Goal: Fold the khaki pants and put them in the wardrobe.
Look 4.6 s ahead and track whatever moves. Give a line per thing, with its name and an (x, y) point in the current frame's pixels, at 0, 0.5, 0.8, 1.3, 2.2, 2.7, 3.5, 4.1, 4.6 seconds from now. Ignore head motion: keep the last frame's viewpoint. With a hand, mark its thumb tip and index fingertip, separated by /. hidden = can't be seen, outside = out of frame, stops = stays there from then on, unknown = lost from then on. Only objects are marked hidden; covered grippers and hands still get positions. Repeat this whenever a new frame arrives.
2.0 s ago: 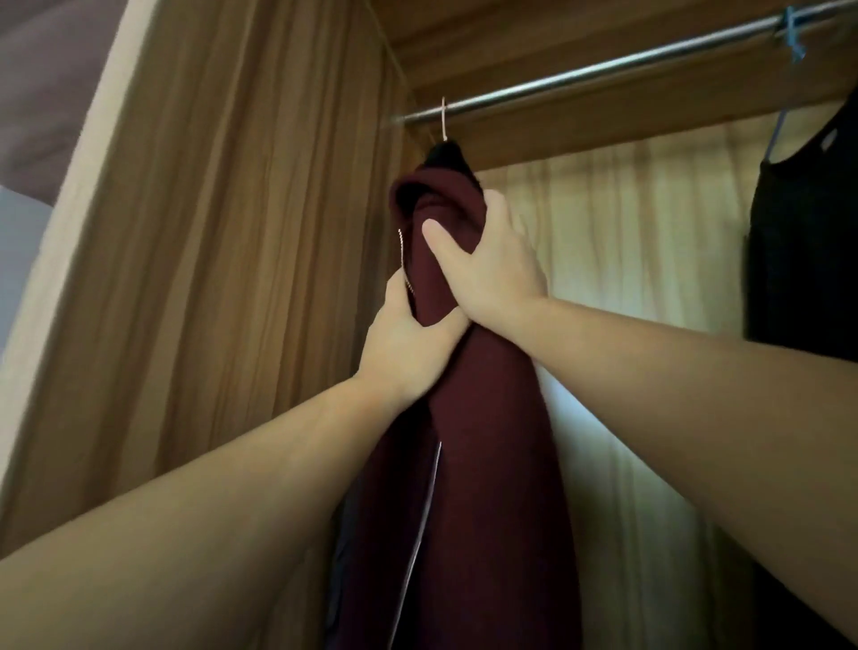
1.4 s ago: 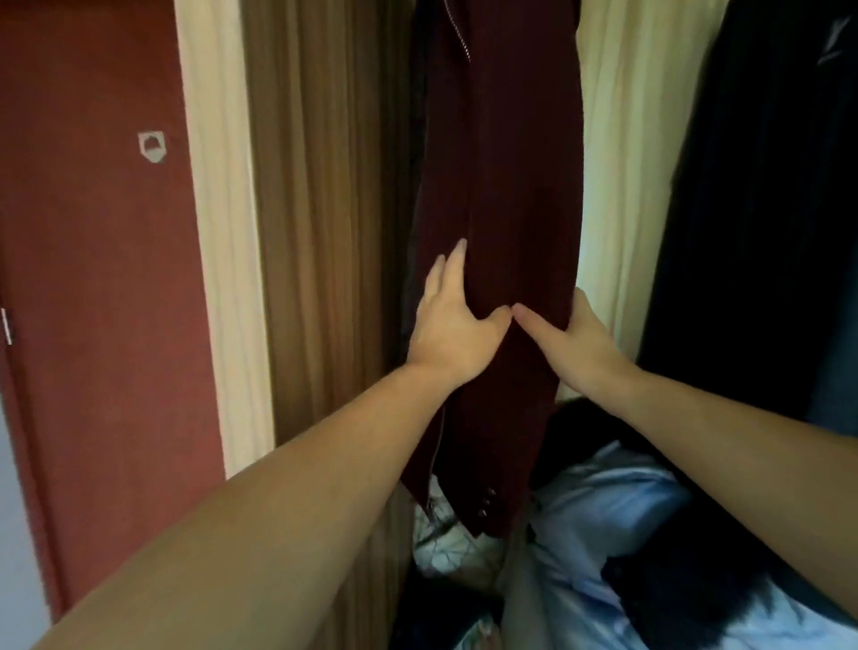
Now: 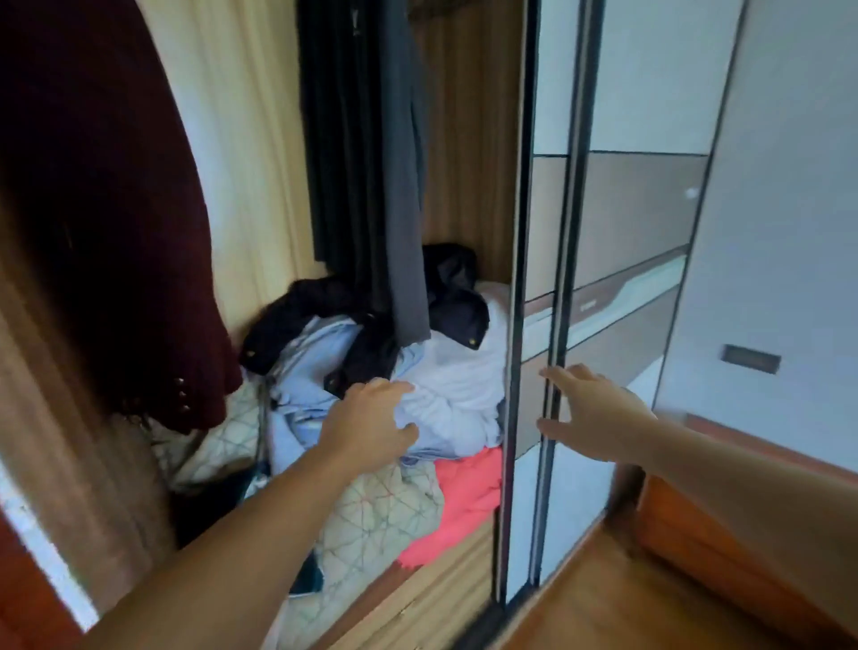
left hand: (417, 424)/(413, 387) (713, 587)/(718, 519) unknown
right hand: (532, 419)/(538, 365) outside unknown

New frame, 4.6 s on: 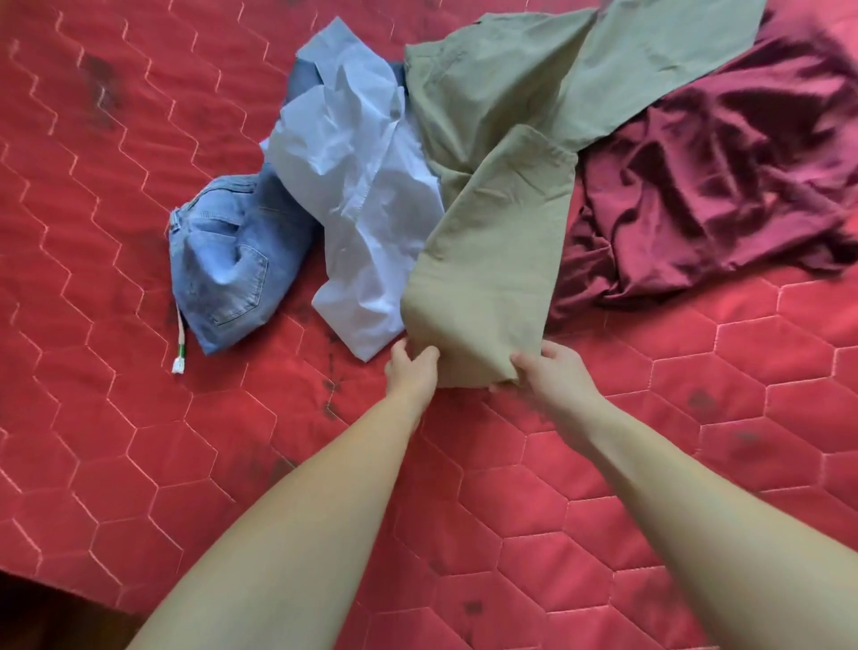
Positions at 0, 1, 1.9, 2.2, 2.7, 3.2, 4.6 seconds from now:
khaki pants: (516, 168) (755, 251) outside (691, 177) (593, 222) (642, 269) (731, 409)

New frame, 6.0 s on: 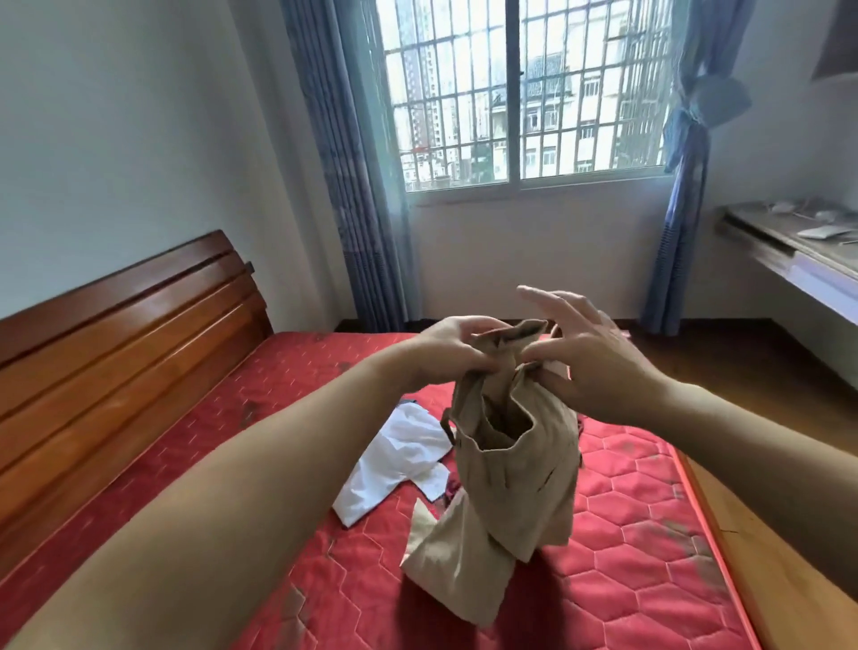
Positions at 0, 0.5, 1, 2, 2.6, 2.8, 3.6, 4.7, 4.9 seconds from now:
khaki pants: (503, 476) (520, 425) (511, 414) (492, 438) (480, 454) (483, 448) (520, 386) (535, 248) (518, 262)
left hand: (499, 369)/(515, 336) (511, 318)/(526, 325) (442, 356)/(441, 352) (442, 357)/(465, 327) (444, 353)/(462, 310) (446, 361)/(481, 320) (485, 304)/(490, 275) (456, 179)/(459, 176) (450, 168)/(465, 173)
right hand: (531, 378)/(518, 376) (544, 303)/(545, 314) (521, 291)/(535, 303) (520, 364)/(535, 367) (491, 466)/(472, 468) (501, 420)/(499, 430) (536, 273)/(537, 288) (586, 39)/(574, 68) (549, 239)/(549, 215)

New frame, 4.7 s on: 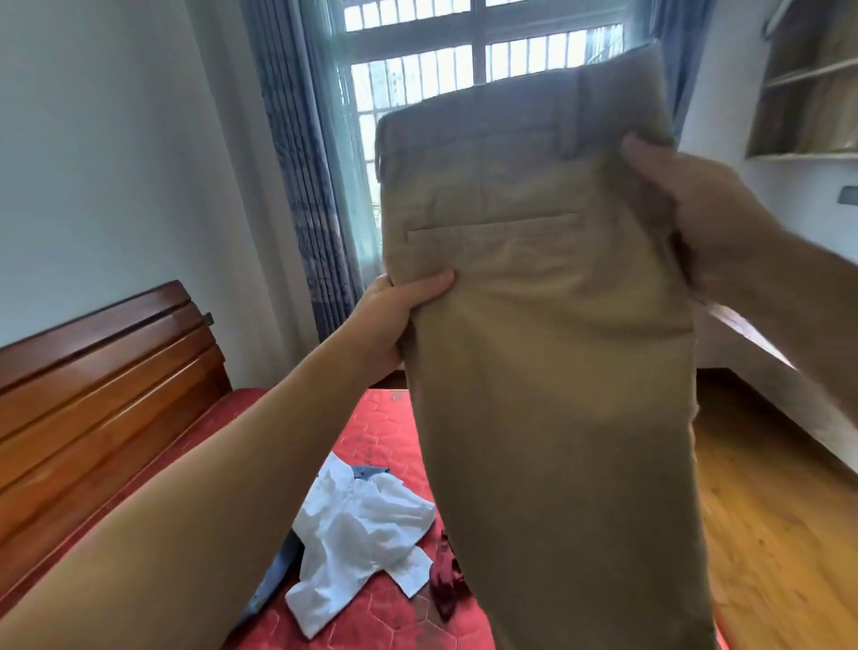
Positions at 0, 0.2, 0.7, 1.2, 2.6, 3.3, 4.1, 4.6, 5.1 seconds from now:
khaki pants: (550, 362) (530, 377) (553, 520) (555, 530) (541, 571) (507, 567) (536, 573) (544, 578) (524, 580)
left hand: (454, 277)/(455, 270) (447, 264)/(461, 267) (516, 413)/(530, 421) (506, 410)/(509, 394) (472, 457)/(472, 446) (467, 460)/(462, 433) (468, 460)/(457, 438) (469, 488)/(469, 483) (526, 431)/(521, 452)
right hand: (611, 147)/(591, 172) (578, 368)/(564, 325) (619, 311)/(630, 330) (625, 380)/(618, 420) (575, 418)/(587, 385) (561, 445)/(549, 456) (594, 462)/(583, 435) (601, 475)/(590, 453) (524, 478)/(523, 416)

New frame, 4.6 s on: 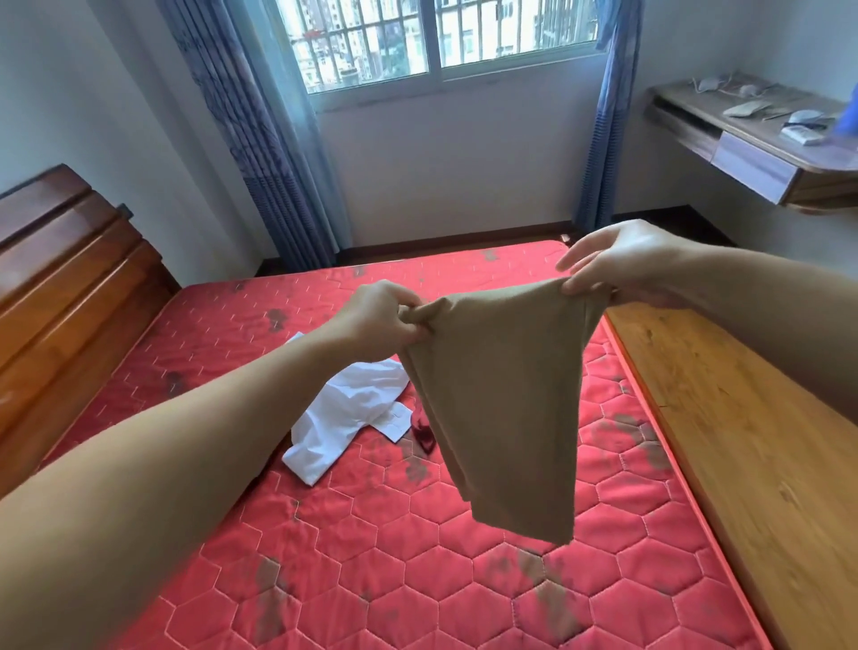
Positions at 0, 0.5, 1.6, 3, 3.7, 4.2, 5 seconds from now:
khaki pants: (507, 399) (485, 401) (504, 422) (472, 484) (492, 510) (502, 464) (509, 427)
left hand: (426, 329)/(426, 325) (480, 252)/(476, 276) (455, 321)/(478, 335) (437, 404)/(444, 408) (427, 436)/(429, 458) (486, 409)/(479, 397) (417, 372)/(440, 380)
right hand: (565, 294)/(553, 273) (480, 302)/(477, 239) (566, 370)/(541, 400) (535, 408)/(540, 413) (517, 437)/(521, 377) (513, 405)/(546, 335) (557, 366)/(555, 377)

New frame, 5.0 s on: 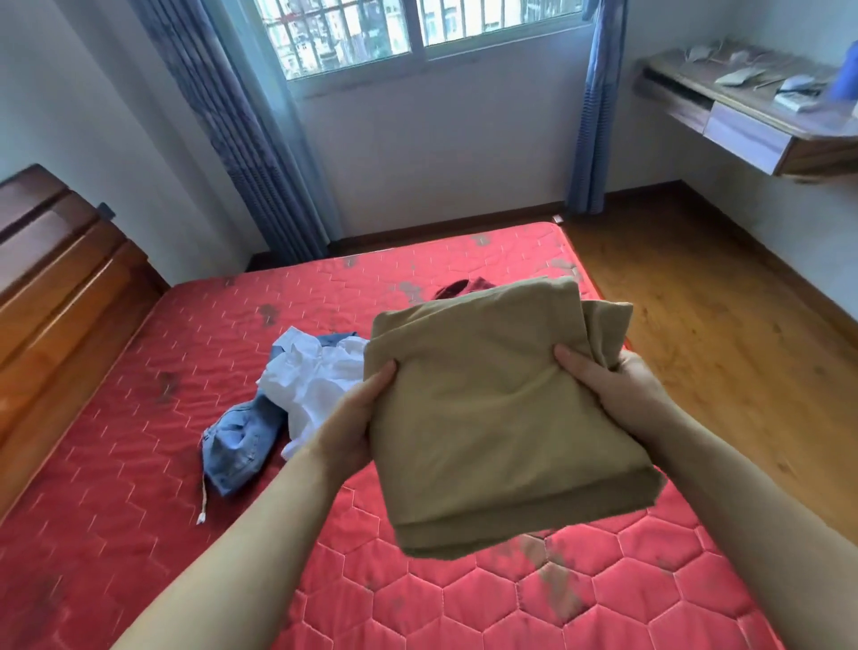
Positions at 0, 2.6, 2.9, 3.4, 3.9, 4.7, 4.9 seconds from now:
khaki pants: (503, 415) (488, 371) (487, 349) (479, 367) (514, 395) (473, 429) (442, 454)
left hand: (406, 364)/(430, 370) (399, 365)/(431, 351) (411, 345)/(457, 343) (440, 337)/(465, 333) (489, 372)/(473, 348) (460, 375)/(463, 346) (431, 397)/(449, 366)
right hand: (550, 351)/(549, 363) (544, 360)/(552, 368) (529, 405)/(514, 395) (523, 430)/(509, 423) (497, 349)/(535, 289) (464, 357)/(476, 277) (412, 397)/(408, 304)

